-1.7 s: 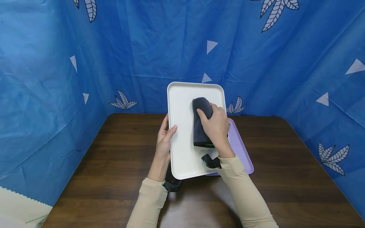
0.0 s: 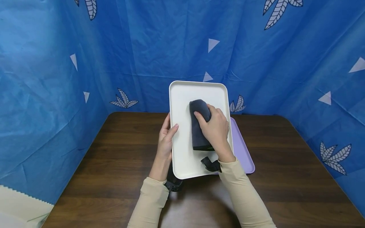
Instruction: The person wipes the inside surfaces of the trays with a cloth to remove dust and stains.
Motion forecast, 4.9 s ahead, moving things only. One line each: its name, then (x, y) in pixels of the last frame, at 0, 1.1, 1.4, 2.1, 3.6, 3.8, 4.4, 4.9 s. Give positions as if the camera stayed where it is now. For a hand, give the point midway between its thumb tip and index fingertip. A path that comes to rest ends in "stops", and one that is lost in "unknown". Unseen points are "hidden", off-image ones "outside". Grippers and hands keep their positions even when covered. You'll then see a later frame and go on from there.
folded dark gray cloth: (204, 125) (219, 126) (214, 127) (192, 131) (208, 132) (213, 132) (221, 133) (219, 133)
right hand: (201, 108) (221, 109) (215, 110) (188, 113) (206, 115) (213, 116) (223, 116) (221, 116)

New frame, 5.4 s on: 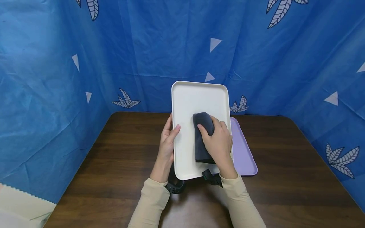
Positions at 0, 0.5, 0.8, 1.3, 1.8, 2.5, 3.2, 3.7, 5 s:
folded dark gray cloth: (207, 138) (194, 145) (194, 146) (207, 143) (221, 141) (220, 143) (195, 152) (195, 152) (226, 147)
right hand: (204, 121) (188, 128) (188, 128) (203, 125) (221, 125) (219, 126) (188, 134) (187, 135) (223, 130)

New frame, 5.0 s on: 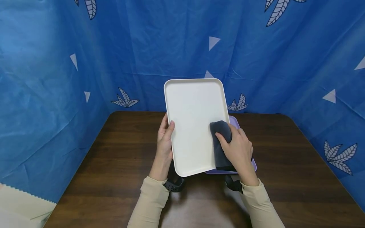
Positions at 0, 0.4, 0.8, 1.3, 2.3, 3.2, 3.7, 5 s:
folded dark gray cloth: (225, 146) (225, 146) (217, 149) (199, 156) (207, 158) (228, 151) (227, 153) (196, 168)
right hand: (223, 129) (222, 130) (212, 134) (190, 142) (199, 143) (224, 137) (222, 138) (185, 154)

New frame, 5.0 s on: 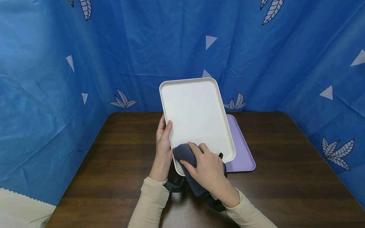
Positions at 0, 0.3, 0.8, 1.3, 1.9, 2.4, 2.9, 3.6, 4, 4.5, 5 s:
folded dark gray cloth: (194, 168) (201, 167) (222, 159) (230, 157) (225, 161) (212, 168) (193, 178) (195, 180) (213, 173) (230, 164) (232, 162)
right hand: (183, 154) (191, 151) (214, 144) (224, 142) (217, 146) (203, 152) (182, 161) (185, 163) (204, 157) (225, 149) (227, 146)

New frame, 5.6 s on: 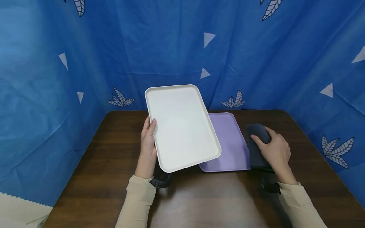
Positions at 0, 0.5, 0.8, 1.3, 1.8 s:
white rectangular tray: (182, 127) (166, 134) (165, 139) (166, 144) (167, 147)
folded dark gray cloth: (262, 147) (272, 145) (272, 147) (268, 150) (268, 150)
left hand: (152, 114) (138, 120) (140, 125) (142, 132) (141, 134)
right hand: (261, 131) (273, 132) (272, 133) (266, 136) (265, 138)

